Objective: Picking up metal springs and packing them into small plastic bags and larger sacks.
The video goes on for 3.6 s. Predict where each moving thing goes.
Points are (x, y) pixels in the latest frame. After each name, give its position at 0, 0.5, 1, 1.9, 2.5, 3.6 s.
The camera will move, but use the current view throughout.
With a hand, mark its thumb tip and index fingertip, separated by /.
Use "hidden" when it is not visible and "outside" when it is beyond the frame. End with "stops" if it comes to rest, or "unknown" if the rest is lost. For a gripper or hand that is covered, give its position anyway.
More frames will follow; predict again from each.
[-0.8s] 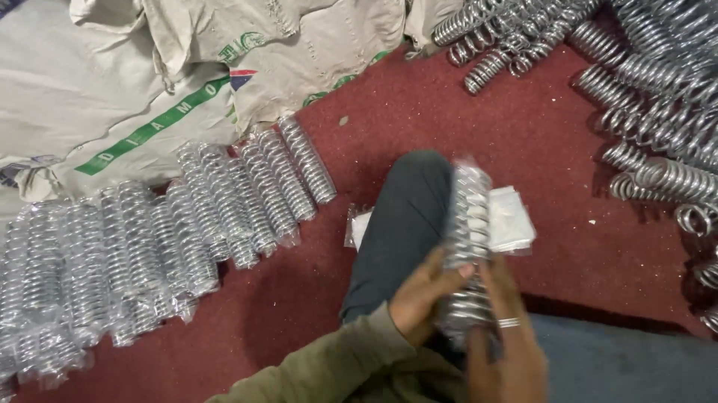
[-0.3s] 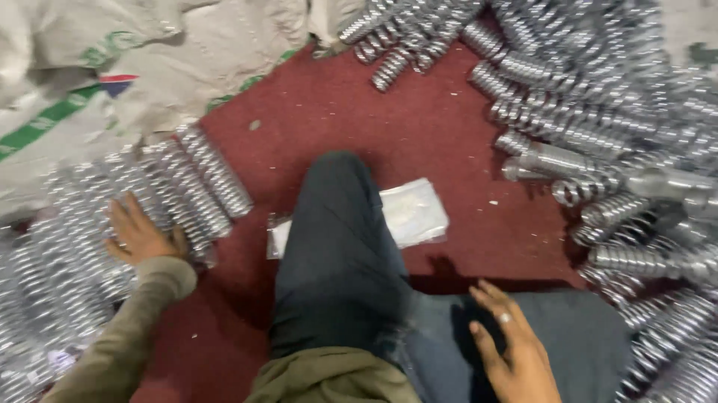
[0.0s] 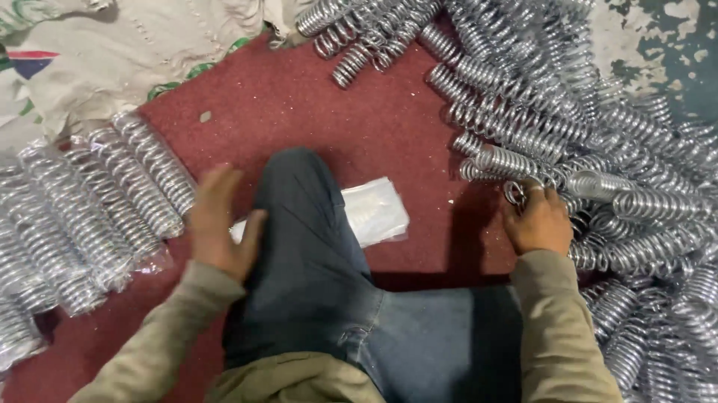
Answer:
silver coil spring: (538, 196) (650, 177) (436, 268) stops
small clear plastic bag: hidden hidden (372, 201) (402, 372) (430, 319) (417, 279)
left hand: (262, 212)/(242, 176) (369, 204)/(357, 186) (355, 174)/(356, 170) (427, 332)/(431, 331) (426, 260)/(427, 264) (393, 252)/(396, 259)
right hand: (504, 205)/(523, 188) (626, 145)/(673, 165) (421, 249)/(451, 247) (448, 333)/(446, 344) (465, 273)/(460, 277) (439, 258)/(432, 258)

